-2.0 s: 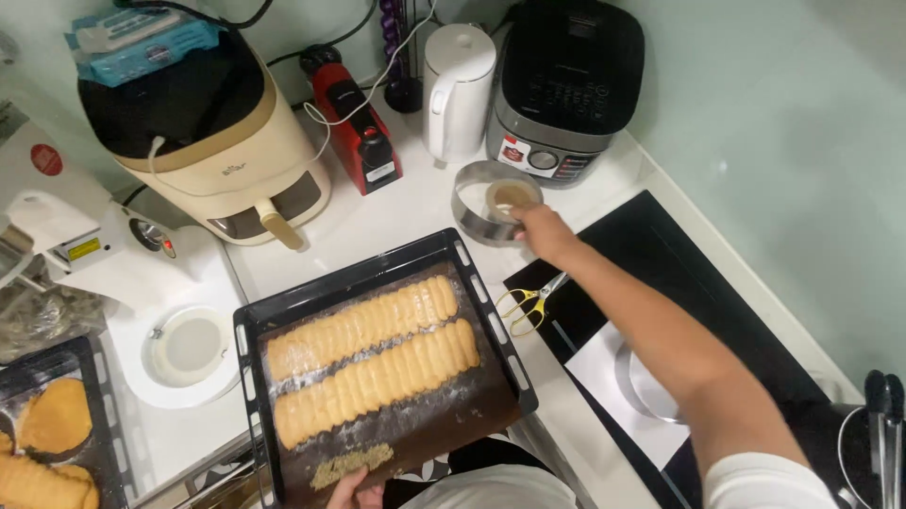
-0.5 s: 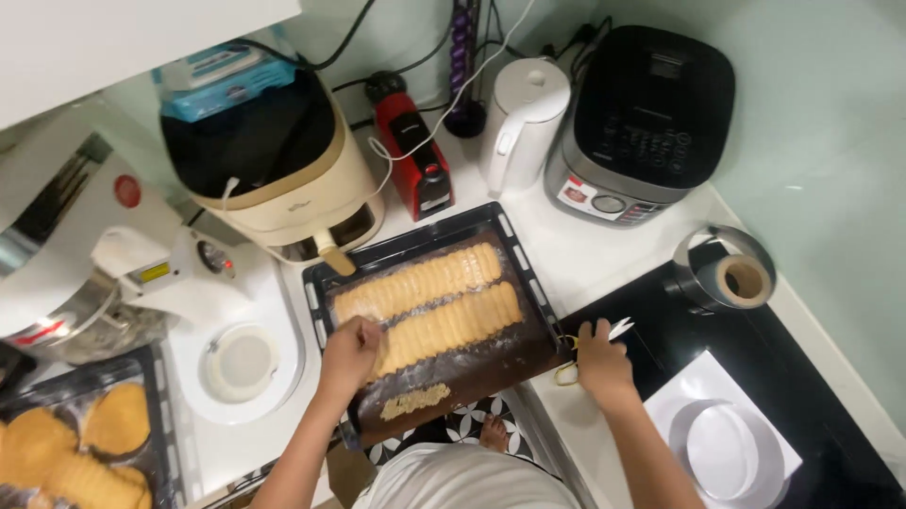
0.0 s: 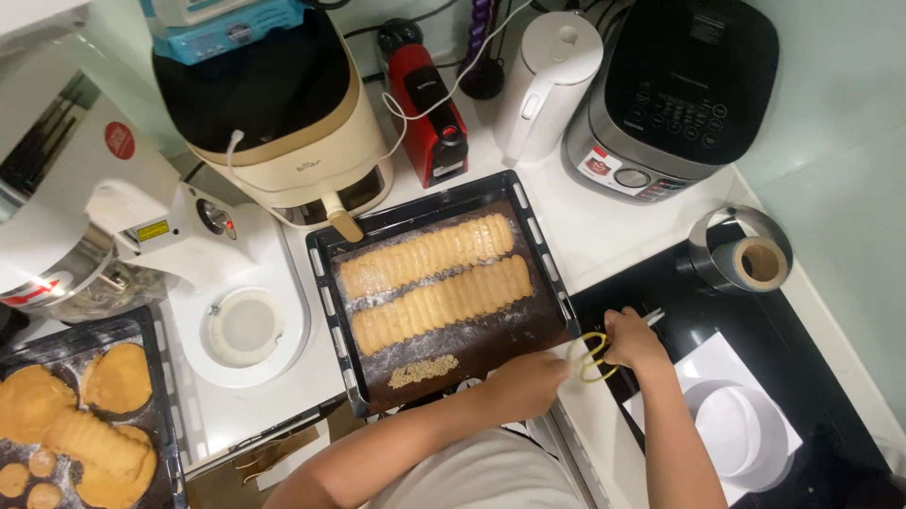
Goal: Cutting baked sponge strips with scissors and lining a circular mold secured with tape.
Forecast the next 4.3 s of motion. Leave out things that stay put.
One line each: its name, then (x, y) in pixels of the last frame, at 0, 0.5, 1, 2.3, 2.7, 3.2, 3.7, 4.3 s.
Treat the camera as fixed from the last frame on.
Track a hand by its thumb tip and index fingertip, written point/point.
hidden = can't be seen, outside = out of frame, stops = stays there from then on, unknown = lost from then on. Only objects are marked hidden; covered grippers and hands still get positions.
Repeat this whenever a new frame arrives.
yellow-handled scissors: (612, 344) (513, 348) (356, 279) (372, 346) (381, 349) (377, 342) (333, 227) (447, 197)
long ridged sponge strip: (426, 254) (426, 254) (429, 266) (456, 276) (468, 268) (467, 265) (411, 321) (449, 294)
left hand: (552, 386)/(557, 383) (504, 362)/(504, 319) (358, 299)/(345, 282) (396, 346)/(382, 343) (406, 357)/(392, 342) (407, 351)/(384, 340) (365, 261)/(342, 226) (448, 224)/(444, 190)
right hand: (612, 355)/(611, 334) (523, 308)/(517, 304) (491, 244)/(508, 230) (512, 218)/(505, 203) (551, 242)/(500, 222) (548, 251)/(504, 222) (519, 289)/(457, 305) (475, 295)/(460, 270)

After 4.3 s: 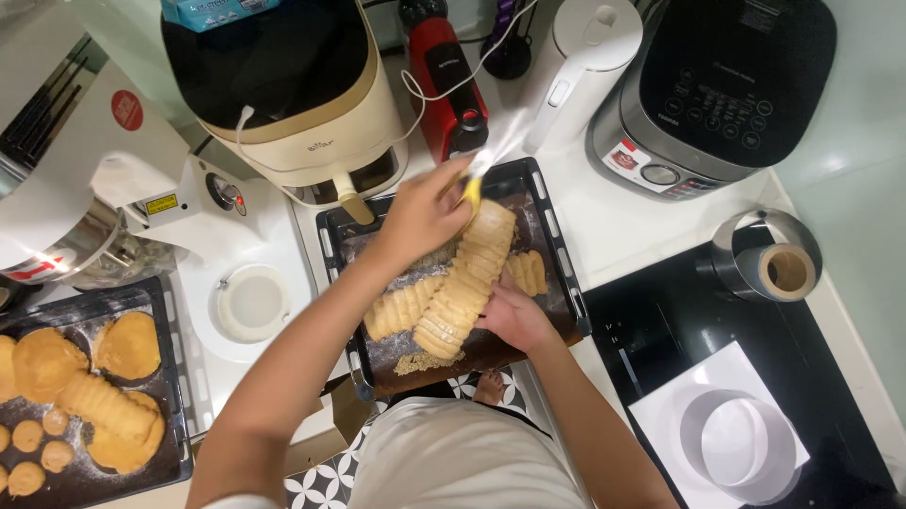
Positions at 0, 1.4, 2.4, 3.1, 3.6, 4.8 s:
yellow-handled scissors: (474, 178) (389, 359) (412, 340) (422, 309) (425, 310) (438, 291)
left hand: (473, 207)/(472, 171) (403, 374)/(403, 360) (433, 352)/(422, 356) (442, 319)/(420, 323) (448, 313)/(425, 325) (464, 292)/(452, 302)
right hand: (492, 282)/(478, 254) (467, 296)/(461, 275) (469, 283)/(454, 277) (469, 281)/(461, 274) (476, 267)/(463, 264) (496, 238)/(484, 233)

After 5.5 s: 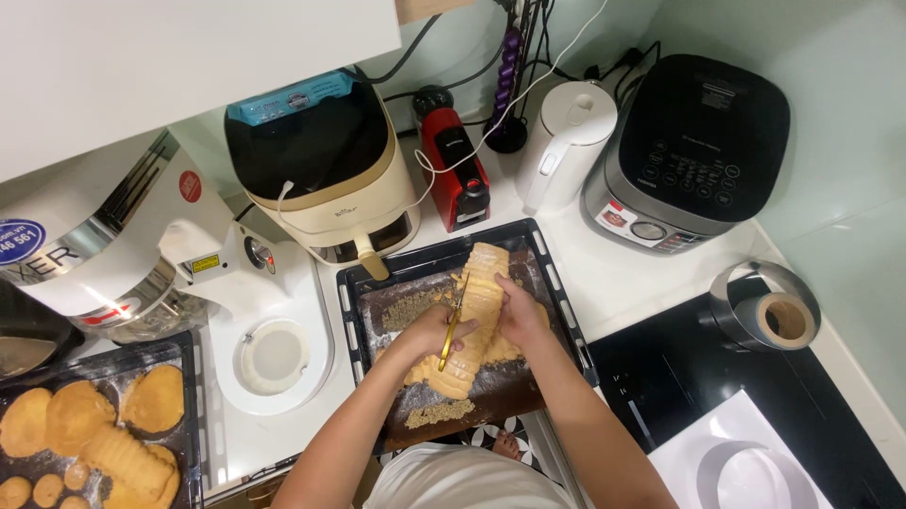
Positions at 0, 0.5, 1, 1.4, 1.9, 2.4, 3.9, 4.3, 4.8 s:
yellow-handled scissors: (456, 317) (459, 311) (461, 320) (462, 316) (420, 321) (421, 298) hidden (368, 370) (368, 370)
long ridged sponge strip: (477, 318) (480, 308) (481, 313) (480, 316) (478, 323) (470, 322) (491, 291) (523, 293) (528, 299)
short ridged sponge strip: (126, 458) (126, 458) (126, 458) (126, 458) (126, 458) (126, 458) (126, 458) (126, 458) (104, 434)
left hand: (478, 324)/(464, 334) (481, 319)/(467, 326) (486, 326)/(469, 327) (486, 324)/(467, 329) (433, 347)/(424, 333) (428, 328)/(426, 299) (386, 369)/(371, 350) (118, 480)/(87, 477) (105, 436)/(92, 457)
right hand: (501, 275)/(485, 279) (503, 282)/(492, 275) (502, 284)/(489, 277) (498, 291)/(487, 286) (497, 289)/(484, 289) (479, 294)/(469, 294) (517, 270)/(529, 249) (548, 267)/(548, 248) (561, 250)/(558, 229)

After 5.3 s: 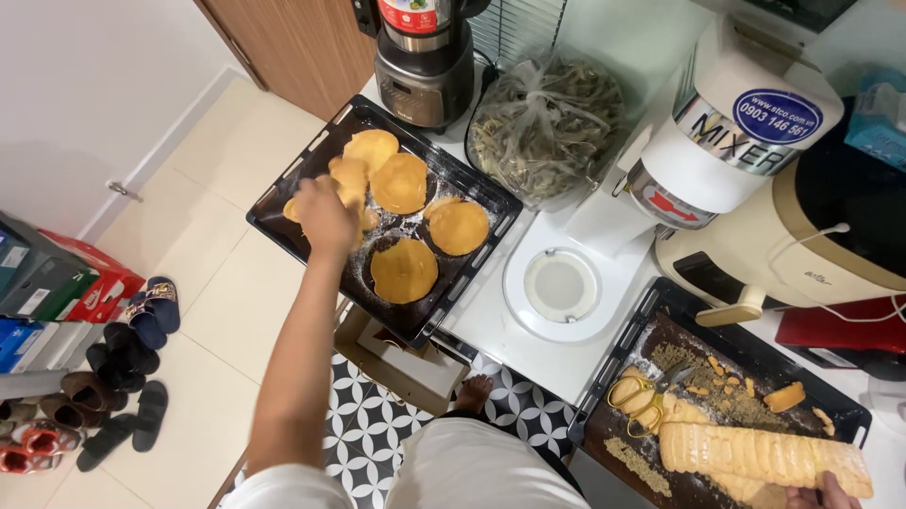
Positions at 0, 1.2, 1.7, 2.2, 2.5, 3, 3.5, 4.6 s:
long ridged sponge strip: (764, 455) (751, 454) (728, 443) (759, 446) (745, 442) (748, 435) (757, 442) (709, 426)
short ridged sponge strip: (348, 187) (346, 212) stops
left hand: (363, 206)/(341, 194) (401, 267)/(385, 261) (499, 302)/(493, 292) (673, 451)/(681, 406) (669, 437)/(666, 411) (688, 402)/(688, 389) (699, 438)/(709, 411) (676, 373)/(699, 381)
right hand: (830, 466)/(837, 444) (804, 473)/(814, 452) (786, 461)/(804, 457) (797, 467)/(810, 455) (797, 468)/(812, 454) (804, 468)/(811, 452) (804, 456)/(807, 432) (727, 468)/(729, 433)

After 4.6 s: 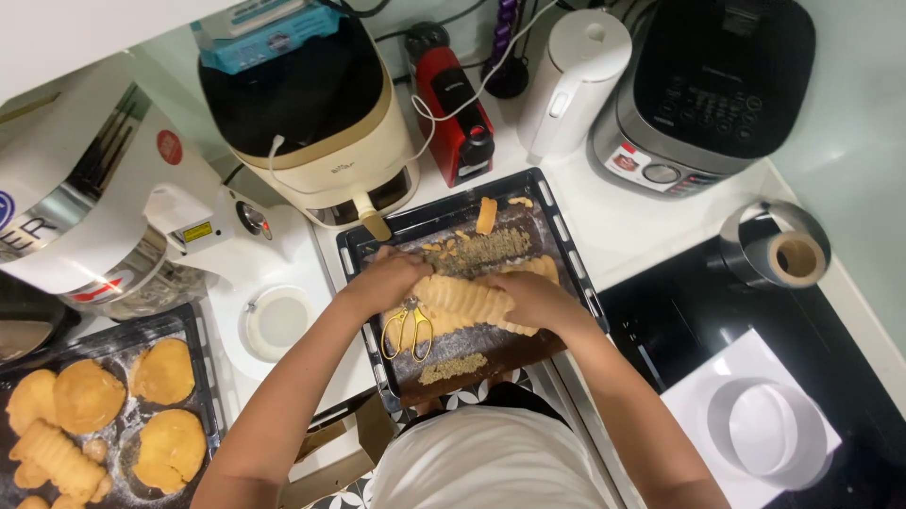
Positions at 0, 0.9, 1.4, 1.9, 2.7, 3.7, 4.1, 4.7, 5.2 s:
long ridged sponge strip: (467, 300) (476, 294) (715, 457) (765, 508) (767, 505) (759, 496) (741, 489) (735, 491) (742, 499)
left hand: (409, 292)/(430, 279) (430, 302)/(441, 290) (682, 406)/(702, 403) (760, 451)/(774, 463) (763, 444)/(768, 459) (715, 463)/(752, 459) (702, 462)/(719, 463) (703, 468)/(725, 474) (757, 491)/(775, 482)
right hand: (504, 312)/(486, 286) (512, 318)/(506, 305) outside/(780, 482) outside outside outside outside outside outside/(773, 507)

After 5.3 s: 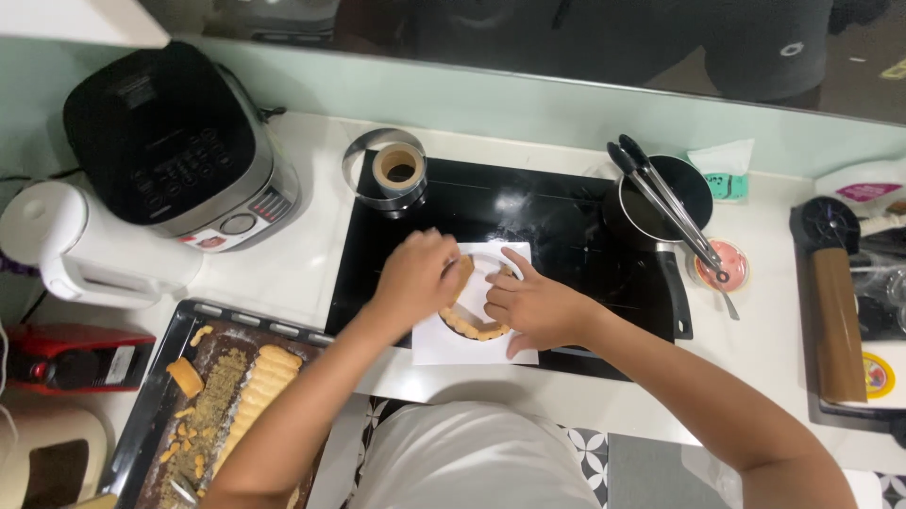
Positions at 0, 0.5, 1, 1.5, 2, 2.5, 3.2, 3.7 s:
left hand: (464, 274)/(455, 268) (455, 278)/(449, 251) (451, 277)/(449, 251) (447, 283)/(440, 259) (445, 273)/(448, 265) (455, 283)/(435, 269) outside (457, 317)/(465, 290)
right hand: (512, 359)/(496, 318) (486, 354)/(493, 329) (492, 351)/(488, 326) (490, 356)/(490, 328) (518, 297)/(520, 301) (514, 310)/(488, 302) (505, 297)/(516, 292) (509, 288)/(522, 282)

